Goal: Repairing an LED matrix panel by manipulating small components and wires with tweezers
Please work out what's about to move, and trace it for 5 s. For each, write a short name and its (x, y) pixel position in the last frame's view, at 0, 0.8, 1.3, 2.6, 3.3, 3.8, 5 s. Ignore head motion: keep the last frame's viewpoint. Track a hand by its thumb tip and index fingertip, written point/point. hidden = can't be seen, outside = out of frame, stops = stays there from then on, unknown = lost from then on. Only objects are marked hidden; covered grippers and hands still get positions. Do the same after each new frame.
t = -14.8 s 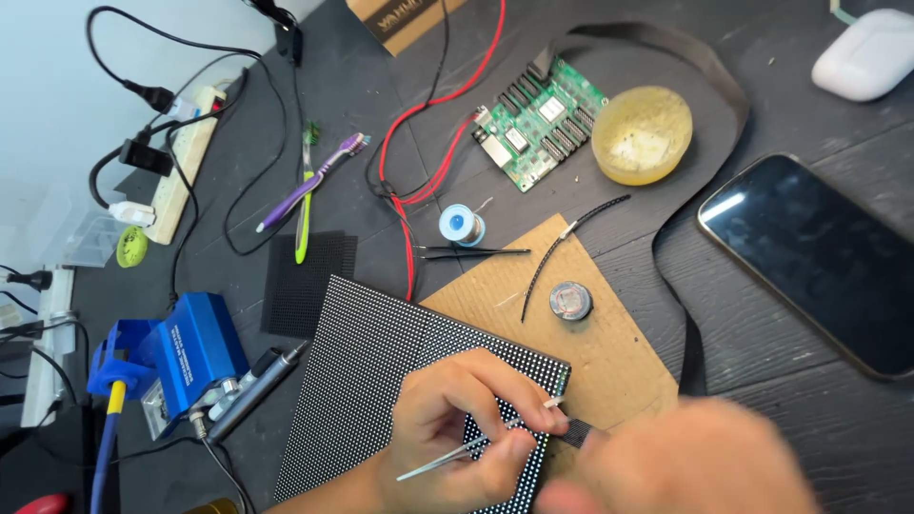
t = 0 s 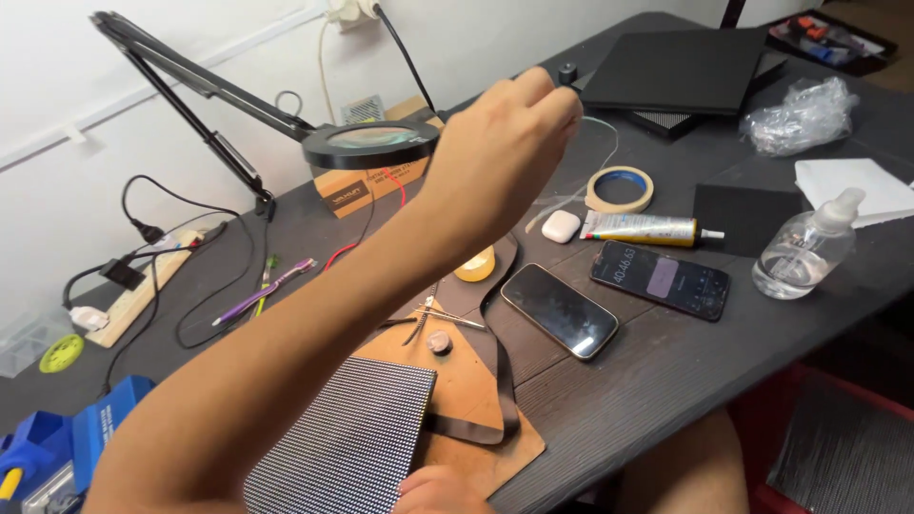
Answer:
thin pale green wire with sleeved ends: (614, 143) (306, 249) outside (362, 349) (337, 394) (312, 387) (363, 395)
thin pale blue wire with sleeved ends: (557, 203) (539, 310) (530, 364) (429, 360) (474, 437) (446, 430) (433, 341)
left hand: (559, 127)/(555, 132) (201, 172)/(198, 191) outside (365, 323)/(369, 313) (347, 348)/(337, 334) (366, 352)/(359, 330) (388, 343)/(390, 336)

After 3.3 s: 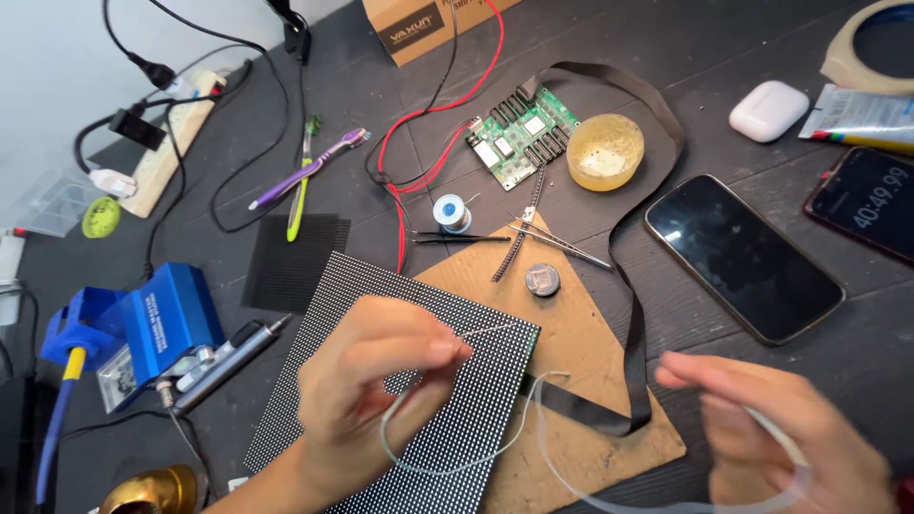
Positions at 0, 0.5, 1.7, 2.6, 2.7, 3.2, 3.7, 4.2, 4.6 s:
thin pale green wire with sleeved ends: (443, 471) (401, 462) (465, 405) (497, 375) (510, 374) (514, 321) (511, 339) (552, 364) (536, 341)
thin pale blue wire with sleeved ends: (643, 508) (609, 510) (609, 374) (568, 304) (577, 295) (585, 276) (652, 270) (652, 294) (658, 294)
left hand: (451, 361)/(439, 351) (486, 380)/(485, 364) (496, 311)/(504, 307) (513, 278)/(529, 272) (531, 286)/(521, 263) (549, 299)/(524, 285) (555, 319)/(529, 305) (559, 347)/(554, 343) (566, 320)/(561, 309)
right hand: (752, 432)/(708, 363) (886, 411)/(791, 368) (609, 361)/(580, 343) (589, 360)/(581, 357) (598, 352)/(582, 346) (610, 343)/(584, 332) (606, 308)/(579, 288) (595, 327)/(576, 316) (596, 333)/(581, 314)

